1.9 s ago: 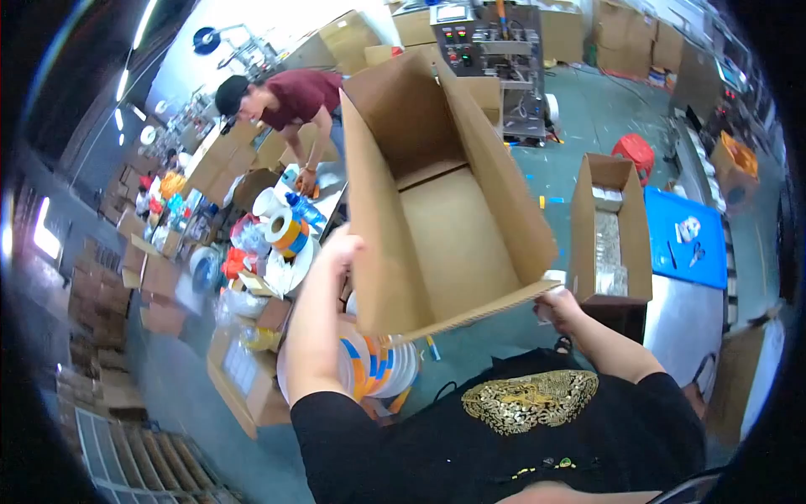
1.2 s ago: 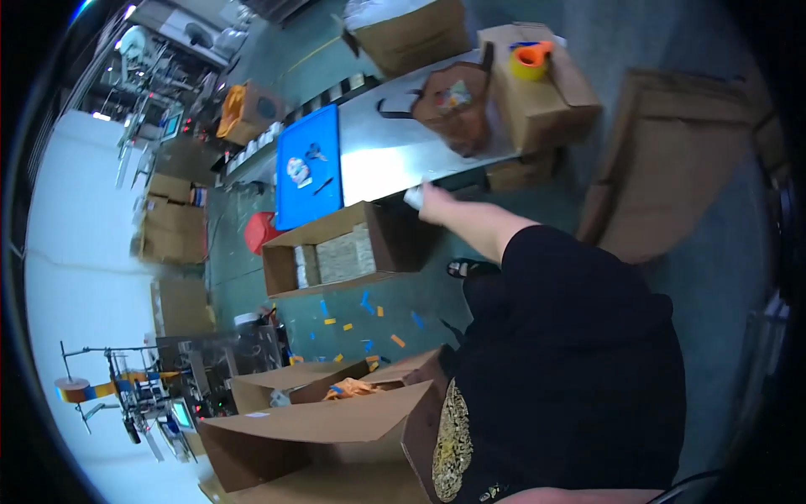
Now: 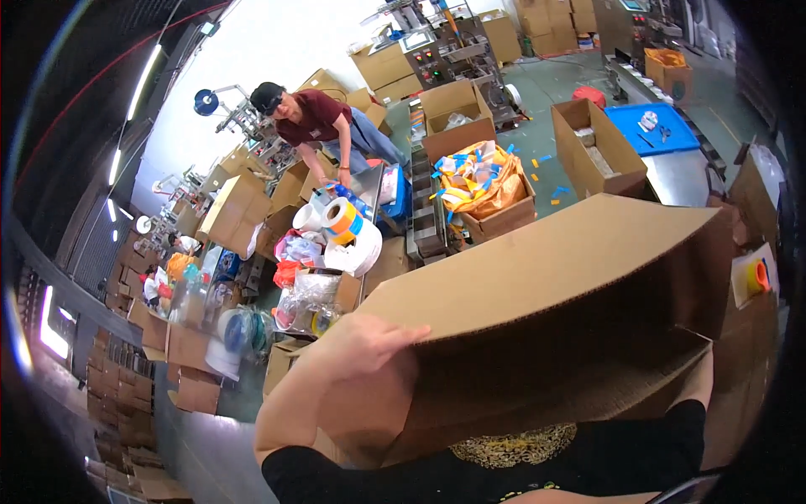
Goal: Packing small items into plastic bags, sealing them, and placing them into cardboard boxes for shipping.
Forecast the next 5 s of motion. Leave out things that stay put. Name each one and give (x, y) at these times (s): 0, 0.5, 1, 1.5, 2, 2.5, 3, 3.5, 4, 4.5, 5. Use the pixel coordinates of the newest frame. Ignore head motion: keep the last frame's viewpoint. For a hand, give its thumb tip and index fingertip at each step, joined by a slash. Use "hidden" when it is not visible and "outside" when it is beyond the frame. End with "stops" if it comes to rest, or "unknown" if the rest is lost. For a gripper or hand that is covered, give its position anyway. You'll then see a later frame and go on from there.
large open cardboard box: (529, 328) (514, 345) (460, 373) (467, 362) (471, 348) (467, 338) (477, 317) (495, 295) (460, 188) (428, 190) (432, 172)
bunch of white sachets: (698, 322) (684, 341) (696, 311) (702, 304) (702, 303) (699, 298) (690, 296) (642, 247) (554, 180) (539, 179) (605, 164)
left hand: (394, 344)/(426, 332) (407, 352)/(435, 355) (334, 426)/(350, 412) (338, 422)/(353, 403) (344, 409)/(359, 388) (341, 398)/(356, 373) (351, 374)/(365, 348) (392, 302)/(396, 278) (366, 185)/(358, 174) (369, 180)/(369, 173) (383, 137)/(370, 131)
right hand: (600, 202)/(625, 189) (679, 346)/(703, 339) (693, 326)/(714, 303) (700, 317)/(722, 300) (698, 316)/(720, 303) (696, 312)/(716, 299) (687, 309)/(705, 295) (573, 324)/(569, 318) (537, 181)/(535, 178) (531, 182)/(535, 177) (598, 162)/(602, 162)

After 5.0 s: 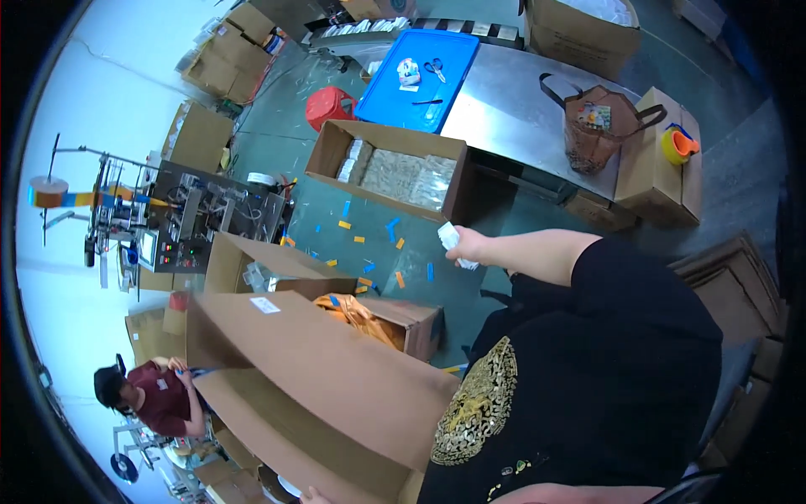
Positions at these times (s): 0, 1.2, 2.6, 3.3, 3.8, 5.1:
large open cardboard box: (315, 397) (281, 379) stops
bunch of white sachets: (455, 243) (461, 153) (251, 191) (231, 180) (249, 248) hidden
left hand: (290, 489)/(274, 488) (425, 166)/(417, 157) (245, 181)/(252, 178) (231, 171)/(233, 168) (252, 244)/(252, 245) (222, 194)/(216, 218)
right hand: (448, 256)/(447, 240) (451, 158)/(450, 148) (243, 182)/(244, 187) (223, 173)/(224, 178) (276, 179)/(274, 177) (209, 206)/(214, 210)

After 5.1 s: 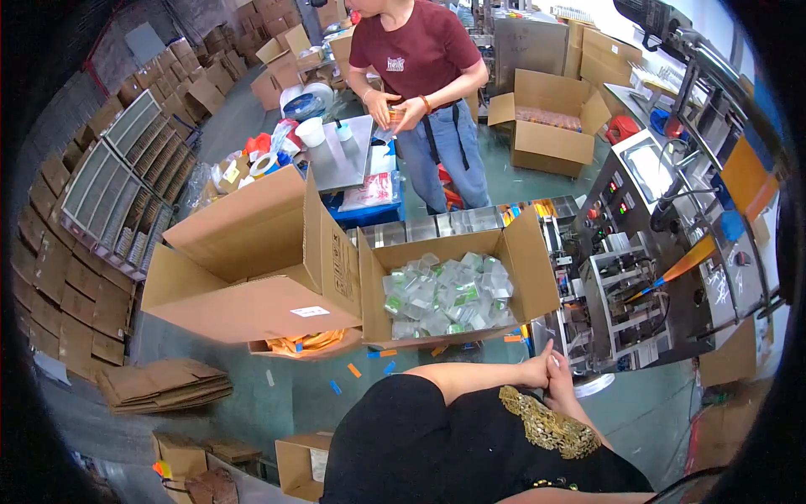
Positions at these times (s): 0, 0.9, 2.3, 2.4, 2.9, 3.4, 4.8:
bunch of white sachets: hidden (526, 374) outside outside outside hidden hidden
left hand: (551, 383)/(550, 336) (349, 92)/(353, 96) outside outside outside unknown
right hand: (552, 356)/(552, 350) (528, 364)/(534, 359) outside outside outside unknown

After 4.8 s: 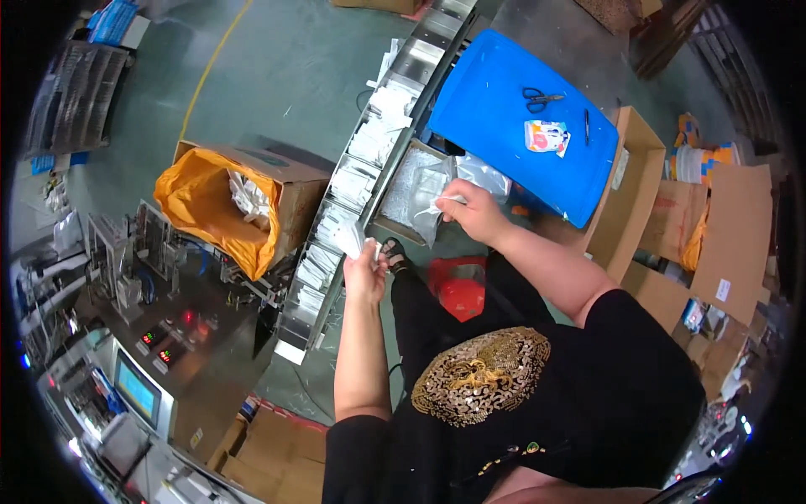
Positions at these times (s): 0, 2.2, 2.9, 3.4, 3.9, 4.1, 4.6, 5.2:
bunch of white sachets: (354, 242) (299, 246) (323, 204) (500, 158) (487, 138) (482, 136) (444, 146) (410, 172)
single white sachet: (447, 202) (200, 194) hidden hidden hidden hidden hidden hidden
left hand: (373, 238)/(374, 240) (312, 255)/(306, 239) (326, 228)/(330, 214) (470, 164)/(458, 156) outside (438, 22)/(438, 15) (455, 156)/(441, 137) (418, 176)/(425, 168)
right hand: (440, 205)/(441, 204) (223, 202)/(229, 182) (314, 223)/(319, 173) (492, 152)/(504, 138) (480, 126)/(492, 120) (475, 127)/(487, 120) (437, 148)/(434, 135) (418, 170)/(420, 163)

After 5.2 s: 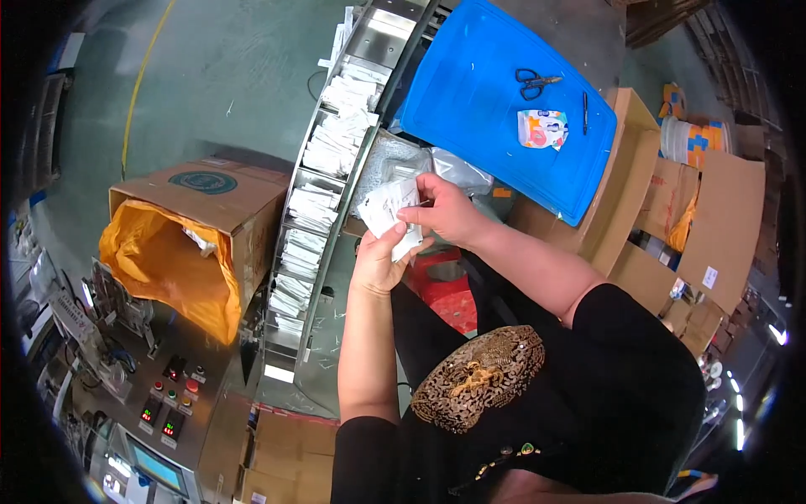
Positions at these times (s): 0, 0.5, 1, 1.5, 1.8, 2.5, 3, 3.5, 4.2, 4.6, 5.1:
bunch of white sachets: (392, 214) (387, 222) (399, 210) (446, 224) (573, 260) (642, 394) (690, 342) (689, 285) (724, 100) (705, 42) outside
left hand: (404, 223)/(410, 204) (382, 230)/(392, 211) (417, 240)/(408, 207) (454, 256)/(448, 221) (559, 286)/(566, 246) (657, 368)/(661, 357) (677, 255)/(674, 245) (709, 278)/(707, 268) (684, 50)/(673, 39) unknown
right hand: (403, 213)/(403, 197) (402, 203)/(398, 188) (390, 232)/(392, 193) (454, 224)/(434, 202) (593, 262)/(579, 233) (651, 395)/(657, 381) (694, 344)/(695, 325) (689, 278)/(686, 273) (724, 99)/(718, 88) (703, 40)/(697, 31) outside

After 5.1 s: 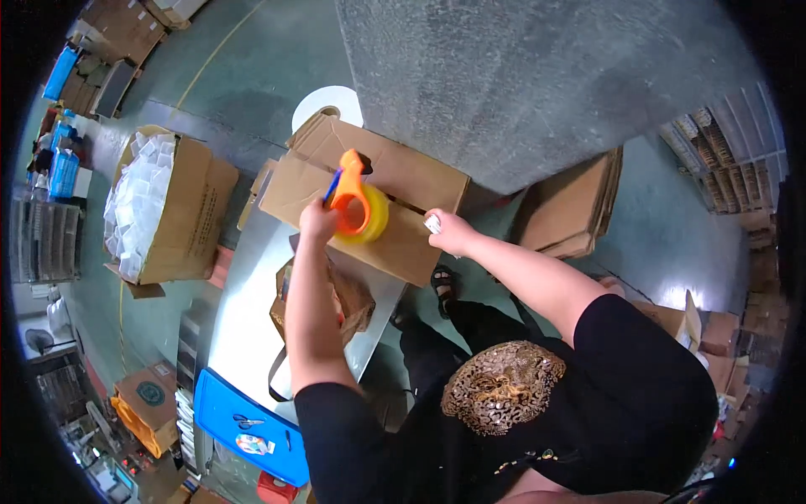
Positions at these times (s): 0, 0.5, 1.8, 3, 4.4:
orange tape dispenser with yellow tape: (356, 204) (364, 264) (375, 284) (370, 203) (378, 336)
small cardboard box with folded flaps: (368, 199) (365, 194) (358, 197) (367, 196) (341, 208)
left hand: (341, 208)/(336, 201) (350, 243)/(368, 228) (352, 257)/(373, 237) (352, 201)/(349, 188) (361, 321)/(362, 296)
right hand: (436, 238)/(433, 214) (434, 231)/(421, 209) (426, 195)/(416, 183) (421, 220)/(422, 189) (380, 261)/(387, 253)

